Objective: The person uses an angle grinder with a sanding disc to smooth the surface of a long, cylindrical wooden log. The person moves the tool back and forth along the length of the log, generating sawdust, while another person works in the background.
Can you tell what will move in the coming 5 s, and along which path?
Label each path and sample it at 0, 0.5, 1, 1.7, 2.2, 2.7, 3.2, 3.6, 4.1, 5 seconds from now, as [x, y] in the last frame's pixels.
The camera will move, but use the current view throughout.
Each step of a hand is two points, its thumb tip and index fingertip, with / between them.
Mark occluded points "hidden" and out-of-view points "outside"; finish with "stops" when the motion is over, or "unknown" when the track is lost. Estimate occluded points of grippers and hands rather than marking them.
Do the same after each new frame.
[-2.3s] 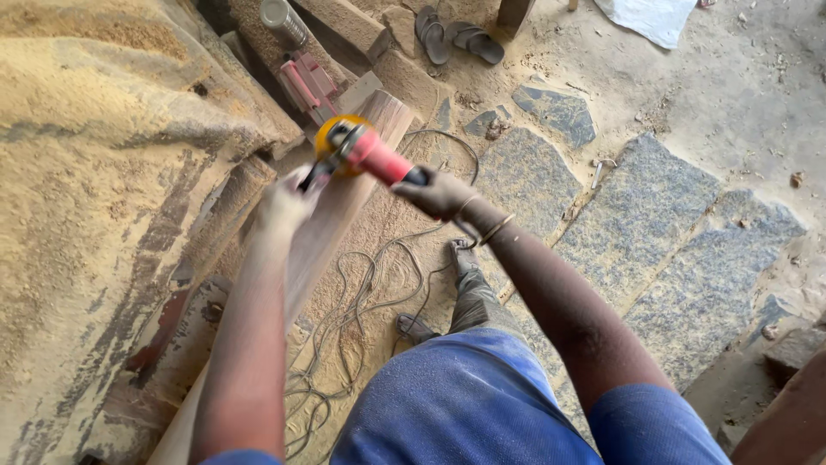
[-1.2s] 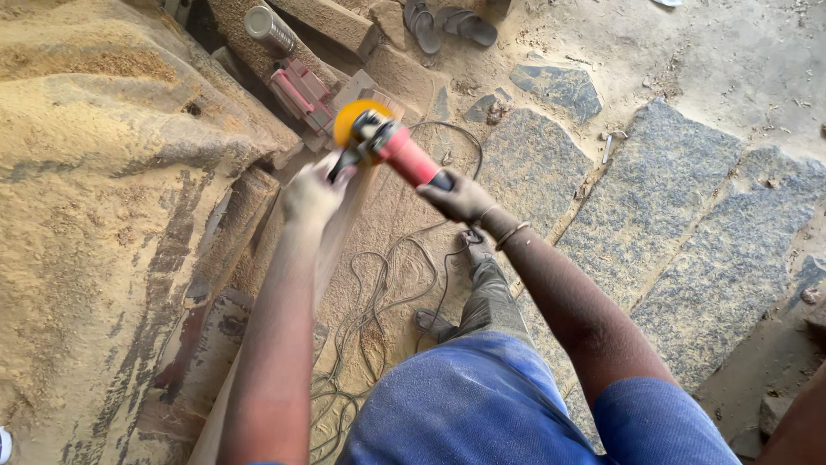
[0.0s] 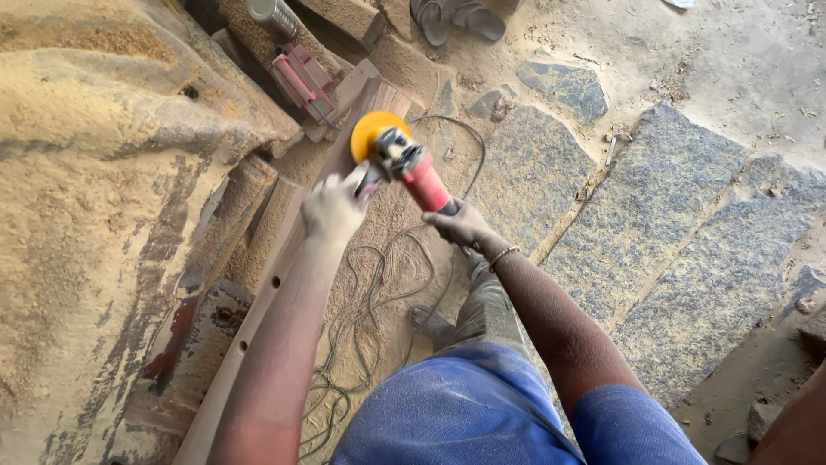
red angle grinder with yellow sanding disc: [410, 168] [396, 209] [382, 268] [449, 235] [573, 41] [450, 174] [416, 215] [515, 43] [442, 117] outside
left hand: [372, 186]/[363, 166] [364, 231]/[352, 209] [364, 313]/[344, 296] [437, 274]/[424, 276] [499, 92]/[502, 86] [428, 232]/[420, 220] [413, 268]/[410, 271] [457, 95]/[466, 101] [411, 180]/[409, 163] [452, 312]/[443, 303]
right hand: [425, 220]/[438, 210] [414, 253]/[423, 245] [419, 298]/[423, 267] [500, 239]/[502, 212] [626, 52]/[627, 86] [489, 175]/[518, 183] [449, 211]/[469, 211] [571, 37]/[588, 69] [470, 151]/[456, 117] [469, 32]/outside

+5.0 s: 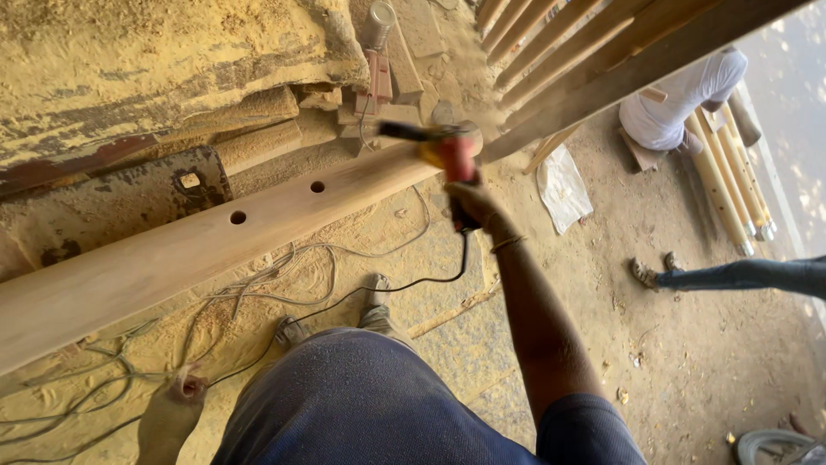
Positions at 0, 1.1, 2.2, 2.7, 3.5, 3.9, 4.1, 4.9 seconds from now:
red angle grinder with yellow sanding disc: [456, 158] [439, 182] [131, 413] outside outside outside outside outside
left hand: [203, 380]/[197, 364] [214, 440]/[197, 427] outside outside outside outside outside outside
right hand: [443, 189]/[457, 170] [423, 226]/[433, 210] [186, 441]/[180, 411] outside outside outside outside outside

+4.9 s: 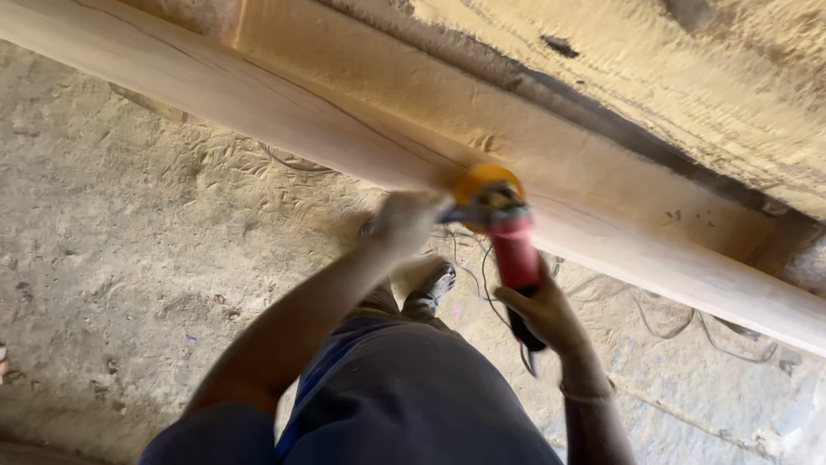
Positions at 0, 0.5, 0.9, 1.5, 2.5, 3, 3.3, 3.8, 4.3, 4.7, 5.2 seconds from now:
red angle grinder with yellow sanding disc: [508, 235] [217, 171] [475, 243] [676, 329] [467, 224] [654, 314] [481, 216] [378, 122] [597, 250] [696, 320] [567, 243]
left hand: [442, 202]/[440, 203] [176, 204]/[163, 215] [412, 233]/[408, 228] [618, 266]/[612, 265] [397, 215]/[393, 208] [594, 250]/[586, 254] [408, 212]/[419, 191] [288, 126]/[288, 119] [496, 214]/[517, 192] [404, 256]/[399, 232] [351, 246]/[343, 234]
right hand: [494, 293]/[517, 252] [258, 229]/[260, 167] [476, 304]/[509, 251] [649, 361]/[657, 349] [473, 279]/[495, 246] [645, 341]/[636, 334] [486, 266]/[495, 246] [377, 177]/[398, 155] [567, 281]/[606, 267] [660, 332]/[673, 334] [547, 287]/[576, 262]

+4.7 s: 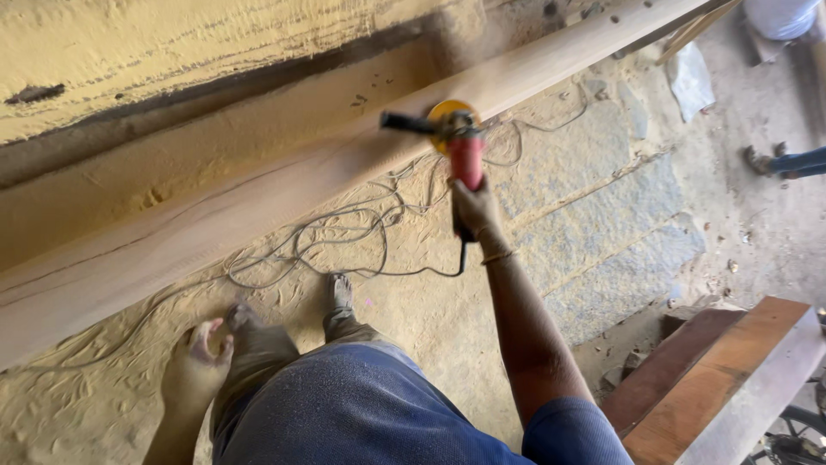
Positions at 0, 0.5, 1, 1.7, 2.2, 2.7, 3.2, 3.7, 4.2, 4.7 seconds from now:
red angle grinder with yellow sanding disc: [463, 151] [305, 207] [368, 189] [369, 166] [366, 186] [486, 143] [297, 225] [109, 347] [286, 276] [373, 222]
long cylindrical wooden log: [329, 168] [329, 168] [329, 168] [329, 168] [330, 217] [323, 209] [116, 268] stops
left hand: [231, 337]/[213, 324] [205, 367]/[194, 364] [197, 375]/[183, 375] [128, 332]/[154, 321] [134, 304]/[149, 281] [155, 297]/[167, 268] [126, 350]/[153, 325] [96, 392]/[70, 412] [225, 308]/[224, 304] [308, 222]/[307, 216]
right hand: [451, 184]/[468, 173] [325, 252]/[335, 209] [371, 235]/[392, 204] [379, 211]/[390, 184] [369, 232]/[388, 206] [479, 175]/[492, 166] [315, 275]/[323, 232] [161, 377]/[149, 320] [320, 306]/[326, 285] [392, 246]/[391, 257]

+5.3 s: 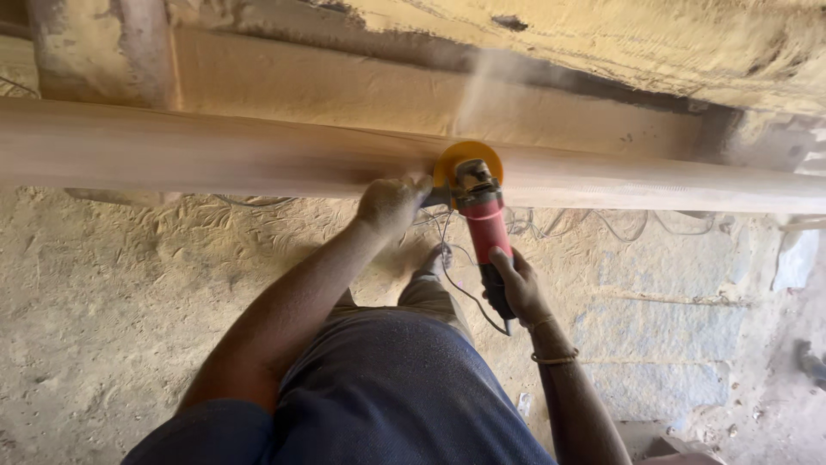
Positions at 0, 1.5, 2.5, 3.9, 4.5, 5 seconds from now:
red angle grinder with yellow sanding disc: [481, 212] [516, 215] [405, 161] [186, 177] [382, 217] [479, 233]
left hand: [409, 191]/[415, 177] [453, 181]/[449, 179] [328, 148]/[323, 149] [123, 197]/[121, 195] [311, 194]/[315, 188] [417, 193]/[423, 182]
right hand: [496, 251]/[488, 251] [538, 252]/[517, 255] [432, 193]/[417, 220] [214, 234]/[247, 222] [387, 255]/[395, 255] [482, 271]/[469, 277]

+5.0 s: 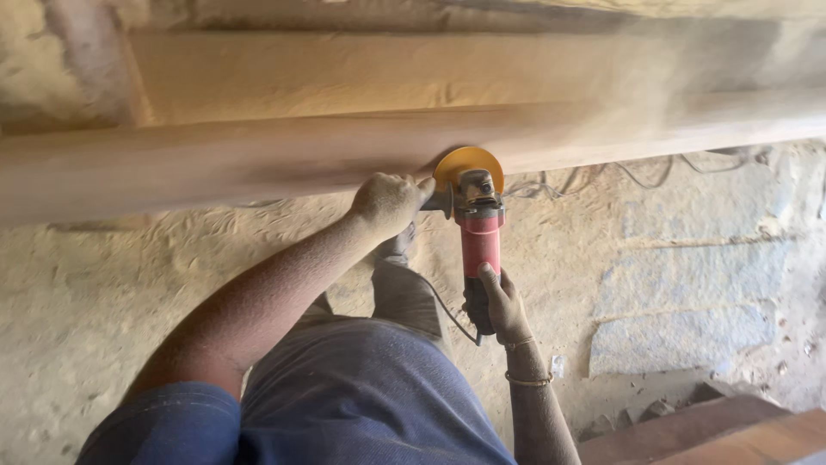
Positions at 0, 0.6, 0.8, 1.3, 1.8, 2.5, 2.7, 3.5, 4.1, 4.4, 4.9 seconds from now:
red angle grinder with yellow sanding disc: [479, 223] [425, 204] [374, 194] [174, 171] [381, 196] [364, 195] [233, 192] [440, 209] [393, 201] [188, 203] [208, 231]
left hand: [408, 189]/[414, 177] [363, 174]/[366, 172] [327, 157]/[329, 152] [112, 205]/[107, 187] [308, 174]/[312, 177] [292, 181]/[297, 172] [162, 211]/[162, 208] [373, 178]/[368, 185] [323, 180]/[325, 183] [141, 226]/[141, 225] [150, 249]/[149, 250]
right hand: [486, 264]/[474, 271] [435, 247]/[426, 257] [385, 242]/[393, 245] [212, 221]/[232, 206] [401, 255]/[404, 224] [388, 243]/[389, 225] [273, 240]/[292, 217] [457, 259]/[445, 253] [410, 246]/[406, 234] [224, 252]/[253, 234] [237, 285]/[274, 253]

